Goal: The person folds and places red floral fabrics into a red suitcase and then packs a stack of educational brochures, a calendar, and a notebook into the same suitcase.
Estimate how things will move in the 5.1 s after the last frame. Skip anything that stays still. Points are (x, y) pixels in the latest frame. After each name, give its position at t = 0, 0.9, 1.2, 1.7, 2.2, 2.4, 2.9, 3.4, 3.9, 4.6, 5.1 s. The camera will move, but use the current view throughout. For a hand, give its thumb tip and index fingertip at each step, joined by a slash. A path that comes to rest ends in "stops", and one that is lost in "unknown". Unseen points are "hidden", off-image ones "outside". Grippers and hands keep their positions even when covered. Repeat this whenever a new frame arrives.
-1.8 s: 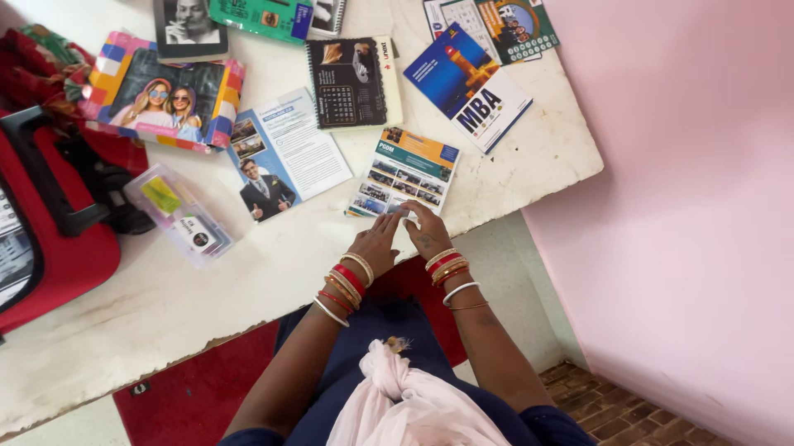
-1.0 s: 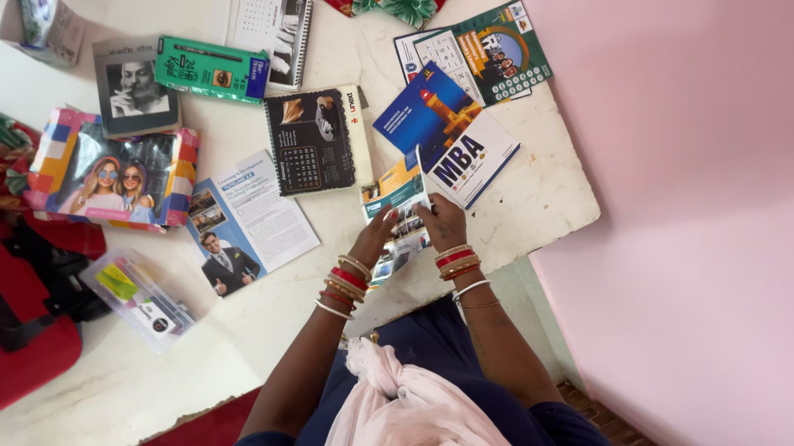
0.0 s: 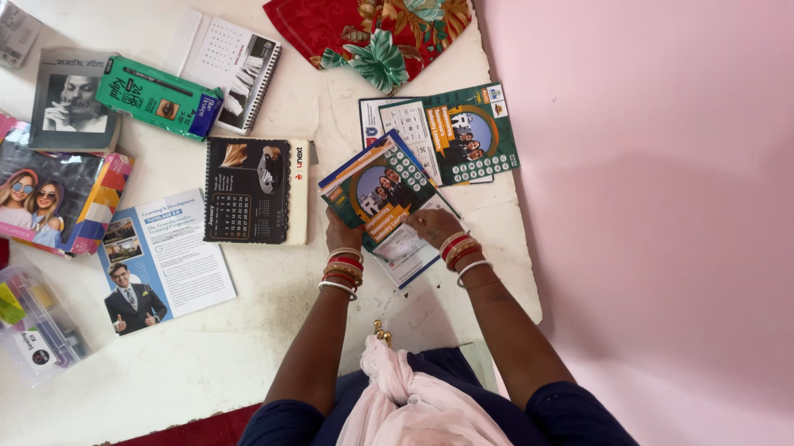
green and orange PGDM brochure: (390, 208) (400, 208) (392, 219) (370, 241) (372, 240) (376, 238) (360, 272) (374, 290) hidden hidden hidden
blue and white MBA brochure: (395, 211) (394, 204) (390, 216) (368, 241) (370, 238) (373, 236) hidden hidden hidden hidden hidden
green ASM brochure bundle: (449, 136) (449, 136) (449, 136) (455, 133) (451, 123) (404, 130) (383, 209) (380, 207) (387, 214) (351, 232) (283, 254)
left hand: (364, 223)/(335, 203) (409, 262)/(397, 233) (370, 230)/(328, 215) (347, 261)/(343, 249) (344, 255)/(342, 241) (349, 251)/(348, 239) (306, 217)/(340, 227) (342, 241)/(339, 227) (350, 238)/(339, 213) (307, 230)/(306, 224) (234, 267)/(226, 243)
right hand: (404, 218)/(415, 219) (434, 204)/(440, 203) (427, 217)/(428, 203) (407, 182)/(423, 159) (429, 157)/(429, 149) (415, 179)/(410, 168) (420, 255)/(407, 254) (441, 230)/(442, 208) (414, 224)/(417, 200) (377, 225)/(379, 213) (293, 260)/(302, 239)

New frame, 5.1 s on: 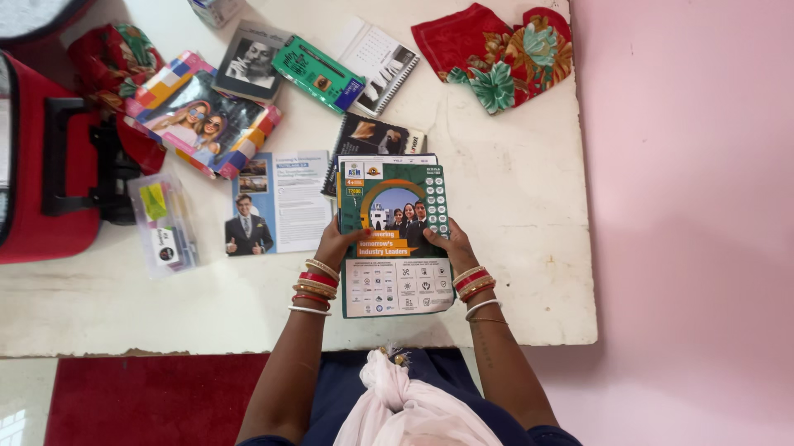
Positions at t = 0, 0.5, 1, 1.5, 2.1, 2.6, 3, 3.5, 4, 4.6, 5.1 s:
green ASM brochure bundle: (396, 237) (286, 229) (170, 254) (7, 292) outside outside outside outside outside outside outside
left hand: (367, 232)/(359, 214) (250, 243)/(249, 209) (129, 281)/(128, 235) outside outside outside outside outside outside outside outside
right hand: (423, 233)/(427, 221) (310, 248)/(326, 225) (204, 286)/(228, 252) (42, 325)/(80, 283) outside outside outside outside outside outside outside

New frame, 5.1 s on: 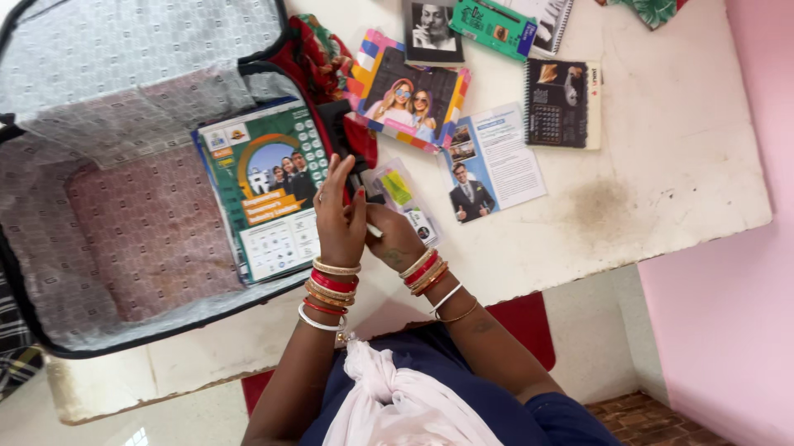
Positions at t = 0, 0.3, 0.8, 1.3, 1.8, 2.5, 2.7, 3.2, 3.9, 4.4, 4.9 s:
blue and white leaflet with suited man: (491, 164) (478, 158) (462, 175) (475, 163) (418, 156) (275, 196) (282, 195) (266, 204) (293, 208) stops
black spiral unext calendar: (562, 104) (562, 104) (562, 104) (562, 104) (562, 104) (562, 104) (562, 104) (562, 104) (557, 100) (524, 125) (484, 170)
left hand: (363, 193)/(349, 160) (471, 209)/(472, 182) (446, 229)/(443, 208) (462, 179)/(457, 168) (387, 207)/(379, 172) (230, 226)/(211, 216) (239, 230)/(219, 221) (240, 206)/(191, 180) (412, 182)/(418, 155) (480, 186)/(479, 159) (457, 189)/(426, 174)
right hand: (355, 232)/(351, 208) (509, 181)/(518, 171) (517, 183)/(528, 183) (540, 184)/(538, 169) (473, 181)/(464, 162) (312, 221)/(299, 170) (314, 234)/(309, 202) (408, 127)/(419, 116) (518, 141)/(522, 148) (477, 174)/(500, 156) (516, 158)/(523, 157)

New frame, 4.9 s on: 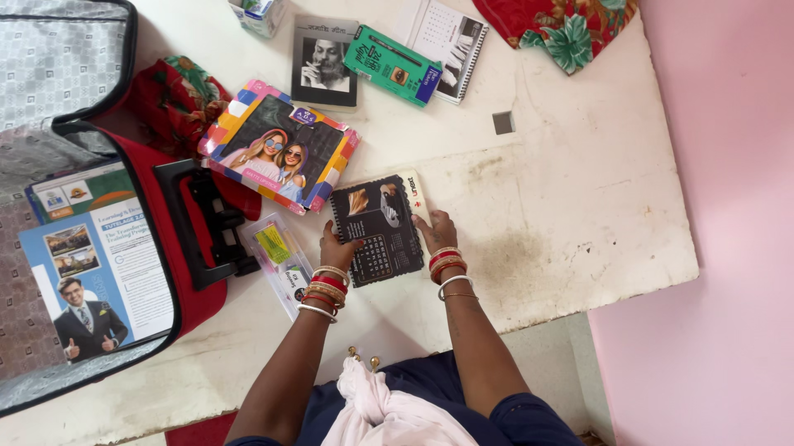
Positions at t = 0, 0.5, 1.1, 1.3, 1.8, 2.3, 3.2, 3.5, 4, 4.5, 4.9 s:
black spiral unext calendar: (382, 229) (385, 238) (18, 252) (35, 234) (100, 200) (111, 196) (43, 199) stops
white spiral desk calendar: (444, 48) (444, 48) (444, 48) (444, 48) (444, 48) (444, 48) (444, 48) (444, 48) (444, 48) (444, 48) (423, 48)
green kajal box: (393, 66) (393, 66) (393, 66) (393, 66) (393, 66) (393, 66) (393, 66) (393, 66) (393, 66) (386, 63) (363, 105)
left hand: (358, 244)/(330, 224) (356, 245)/(344, 222) outside outside/(22, 268) (97, 245)/(120, 241) (100, 211)/(79, 196) (85, 223)/(7, 200) (188, 255)/(153, 214) (352, 242)/(345, 209) (359, 237)/(353, 209) (368, 239)/(355, 207)
right hand: (414, 220)/(429, 216) (426, 221)/(423, 245) (50, 207)/(43, 170) (20, 227)/(9, 184) (130, 266)/(133, 220) (149, 254)/(136, 220) (105, 234)/(95, 220) (261, 222)/(260, 213) (373, 177)/(374, 167) (407, 98)/(421, 62) (401, 94)/(419, 79)

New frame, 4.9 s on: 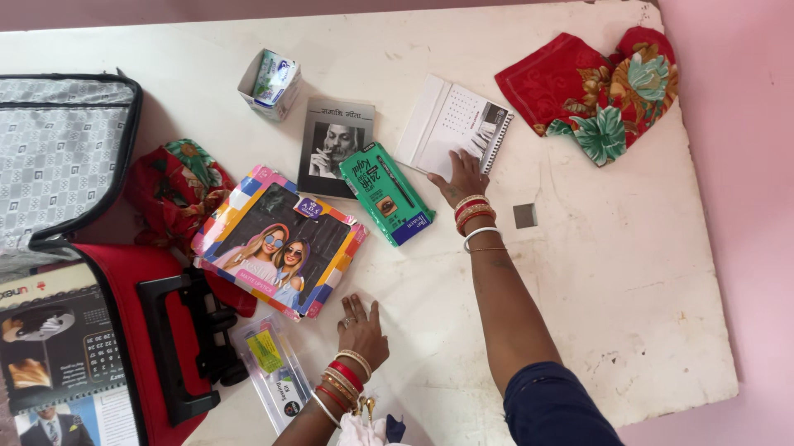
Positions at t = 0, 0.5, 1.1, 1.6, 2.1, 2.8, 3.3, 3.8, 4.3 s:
white spiral desk calendar: (455, 131) (472, 269) (394, 351) (348, 398) (61, 432) (81, 380) (94, 367) (117, 356) (50, 395)
left hand: (383, 338)/(372, 300) (376, 336)/(367, 294) (356, 347)/(342, 308) (300, 408)/(304, 389) (1, 443)/(29, 416) (77, 375)/(31, 343) (59, 327)/(38, 298) (106, 314)/(74, 295) (120, 403)/(51, 361)
right hand: (428, 179)/(449, 160) (431, 296)/(448, 270) (436, 348)/(468, 337) (420, 349)/(417, 348) (148, 395)/(191, 340) (138, 380)/(139, 337) (135, 379)/(147, 340) (135, 388)/(149, 343) (94, 425)/(71, 422)

